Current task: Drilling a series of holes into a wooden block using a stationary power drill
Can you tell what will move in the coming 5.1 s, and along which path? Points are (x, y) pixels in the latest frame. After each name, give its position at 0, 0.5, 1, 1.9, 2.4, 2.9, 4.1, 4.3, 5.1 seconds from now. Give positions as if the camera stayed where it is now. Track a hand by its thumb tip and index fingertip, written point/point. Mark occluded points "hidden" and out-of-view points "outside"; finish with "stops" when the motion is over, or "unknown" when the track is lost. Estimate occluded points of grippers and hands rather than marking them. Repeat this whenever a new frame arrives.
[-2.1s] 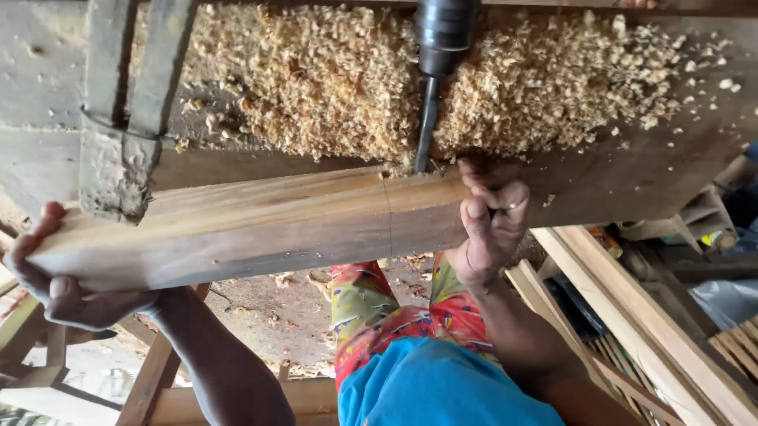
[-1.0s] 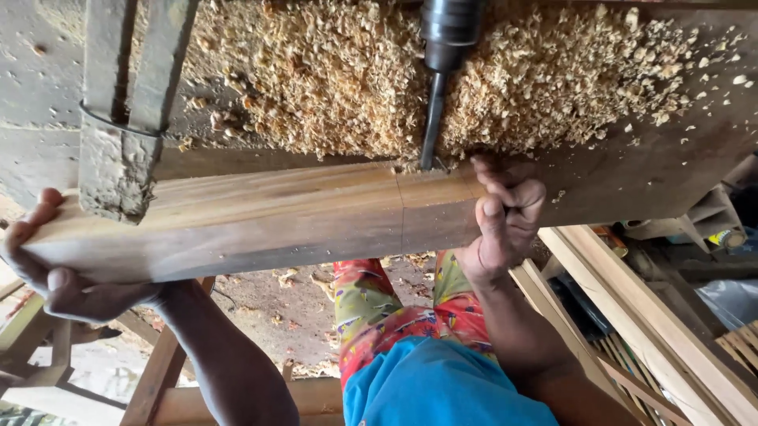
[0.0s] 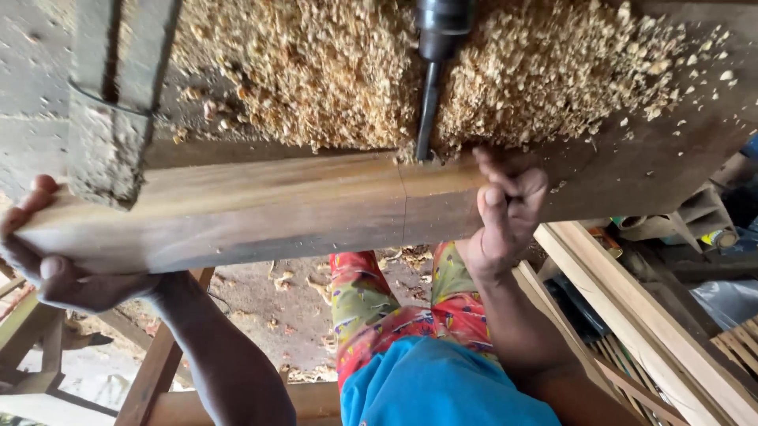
tapered wooden block: (263, 212) (273, 212) (272, 214) (272, 206) (278, 205) (255, 201) (266, 195) (265, 193) (259, 199)
left hand: (45, 267)/(21, 213) (51, 267)/(37, 212) (52, 268)/(38, 211) (41, 254)/(38, 192) (48, 252)/(38, 193) (35, 245)/(31, 189) (35, 238)/(26, 183) (33, 244)/(27, 182) (36, 248)/(16, 194)
right hand: (493, 195)/(501, 187) (497, 189)/(508, 192) (508, 201)/(517, 193) (514, 182)/(522, 181) (495, 194)/(519, 197) (491, 187)/(516, 189) (494, 181)/(523, 189) (493, 184)/(519, 191) (496, 182)/(528, 192)

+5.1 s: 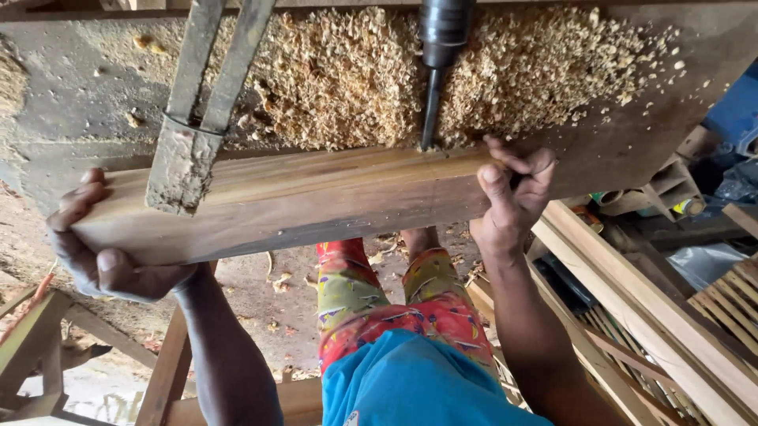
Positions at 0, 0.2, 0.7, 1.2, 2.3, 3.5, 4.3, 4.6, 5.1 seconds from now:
tapered wooden block: (291, 201) (295, 199) (278, 199) (258, 200) (309, 192) (267, 191) (311, 187) (300, 184) (265, 186)
left hand: (101, 259)/(82, 212) (105, 258)/(88, 210) (67, 262)/(57, 209) (28, 266)/(22, 205) (55, 220)/(89, 192) outside/(14, 185) (49, 209)/(84, 178) (23, 200)/(62, 165) outside/(18, 161)
right hand: (492, 171)/(521, 178) (490, 172)/(514, 175) (484, 169)/(501, 179) (476, 173)/(486, 175) (504, 160)/(508, 171) (473, 161)/(478, 176) (510, 156)/(512, 168) (497, 159)/(498, 172) (491, 164)/(484, 169)

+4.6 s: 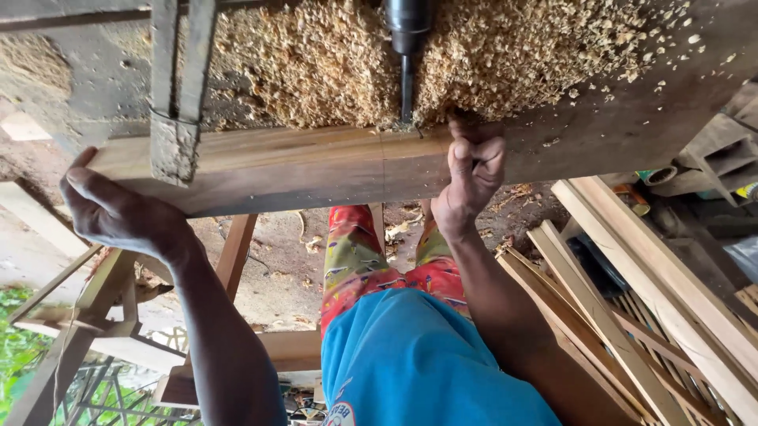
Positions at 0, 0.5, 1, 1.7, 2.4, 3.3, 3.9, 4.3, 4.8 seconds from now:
tapered wooden block: (276, 169) (248, 170) (275, 166) (293, 170) (256, 170) (275, 169) (266, 164) (291, 166) (251, 163)
left hand: (68, 179)/(97, 150) (36, 171)/(67, 147) (64, 172)/(87, 147) (84, 181)/(109, 156) (39, 179)/(71, 150) (76, 177)/(104, 154) (57, 167)/(85, 144) (85, 174)/(110, 148) (33, 159)/(66, 141)
right hand: (461, 149)/(464, 161) (459, 152)/(452, 157) (473, 145)/(469, 148) (484, 140)/(481, 147) (449, 146)/(452, 150) (477, 142)/(474, 141) (463, 143)/(464, 146) (487, 136)/(484, 140) (446, 146)/(448, 157)

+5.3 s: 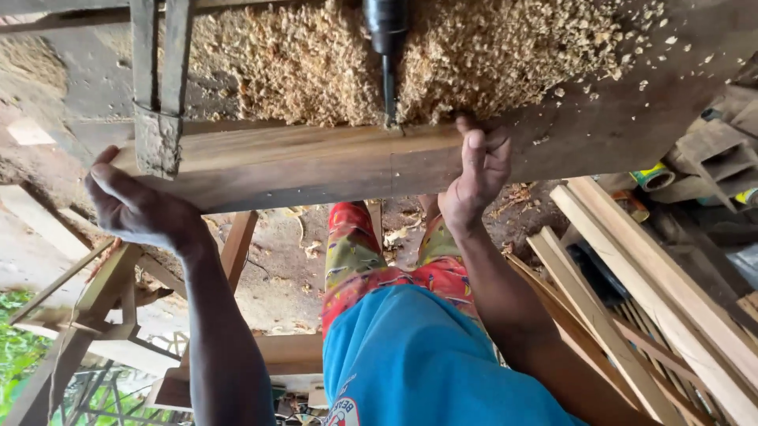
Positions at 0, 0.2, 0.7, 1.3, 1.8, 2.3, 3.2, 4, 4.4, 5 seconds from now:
tapered wooden block: (293, 167) (286, 166) (263, 170) (310, 208) (420, 282) (526, 340) (524, 305) (485, 227) (488, 204) (493, 189)
left hand: (97, 171)/(120, 154) (91, 171)/(114, 151) (67, 176)/(92, 153) (164, 215)/(149, 224) (377, 396)/(339, 358) outside/(452, 410) (381, 277)/(365, 250) (365, 270)/(319, 239) (345, 249)/(336, 217) (341, 239)/(334, 209)
right hand: (475, 139)/(474, 146) (468, 142)/(470, 141) (443, 141)/(445, 150) (457, 174)/(470, 175) (437, 279)/(428, 256) (552, 367)/(527, 323) (671, 355)/(662, 299) (638, 185)/(652, 175) (641, 204)/(644, 169) (693, 194)/(657, 190)

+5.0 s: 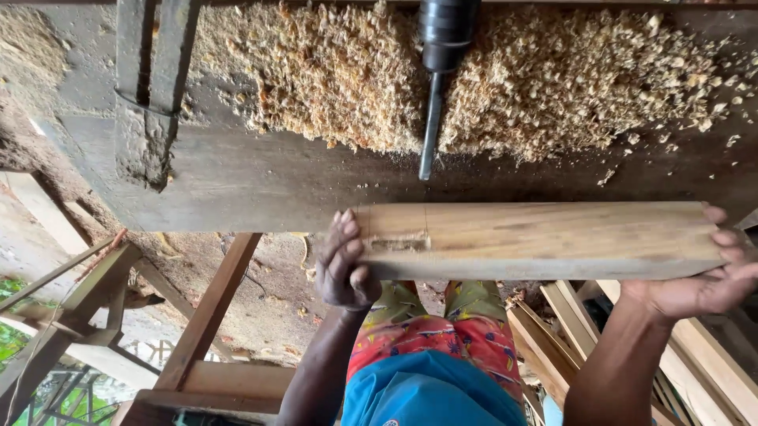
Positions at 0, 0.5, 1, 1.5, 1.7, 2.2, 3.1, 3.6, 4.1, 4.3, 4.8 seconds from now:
tapered wooden block: (533, 240) (524, 257) (524, 256) (526, 251) (536, 237) (540, 227) (552, 216) (551, 210) (547, 213) (548, 214) (555, 217)
left hand: (359, 277)/(355, 244) (344, 306)/(331, 272) (326, 300)/(322, 253) (347, 283)/(351, 227) (366, 248)/(367, 212) (355, 239)/(362, 204) (358, 232)/(370, 192) (355, 224)/(372, 194) (353, 228)/(367, 194) (348, 235)/(366, 202) (356, 236)/(369, 202)
right hand: outside/(720, 260) outside/(727, 295) outside (715, 277)/(716, 255) (756, 268)/(739, 245) (734, 250)/(748, 239) outside/(752, 215) outside/(757, 217) outside/(749, 226) outside/(750, 216) outside/(747, 226)

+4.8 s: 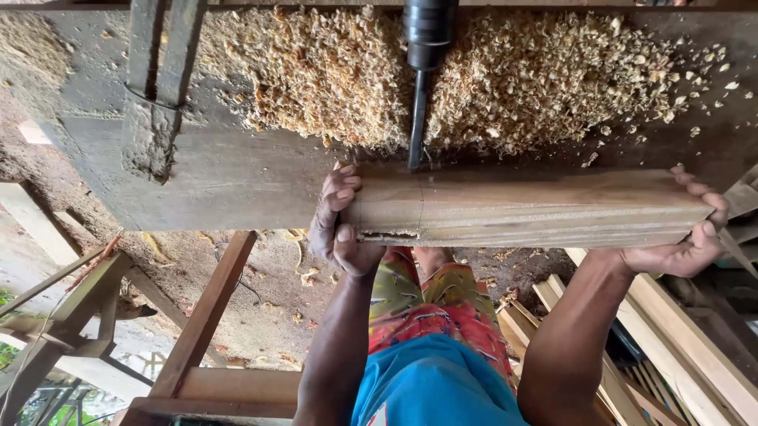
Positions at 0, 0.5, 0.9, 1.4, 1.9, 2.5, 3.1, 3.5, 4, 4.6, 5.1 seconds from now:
tapered wooden block: (521, 208) (525, 206) (529, 200) (539, 191) (535, 197) (525, 228) (529, 211) (533, 207) (538, 204) (544, 195) (540, 204)
left hand: (341, 229)/(353, 198) (346, 227)/(354, 196) (345, 222)/(355, 193) (347, 214)/(355, 185) (352, 207)/(348, 177) (351, 253)/(353, 214) (352, 224)/(359, 196) (352, 227)/(365, 196) (355, 226)/(364, 195) (351, 220)/(361, 176) (360, 229)/(360, 205)
right hand: (706, 229)/(692, 212) (712, 227)/(694, 216) (714, 222)/(703, 220) (727, 215)/(712, 213) (703, 220)/(725, 180) (685, 236)/(695, 220) (703, 233)/(697, 207) (710, 227)/(702, 199) (721, 215)/(715, 197) (729, 204)/(722, 180) (719, 209)/(713, 180)

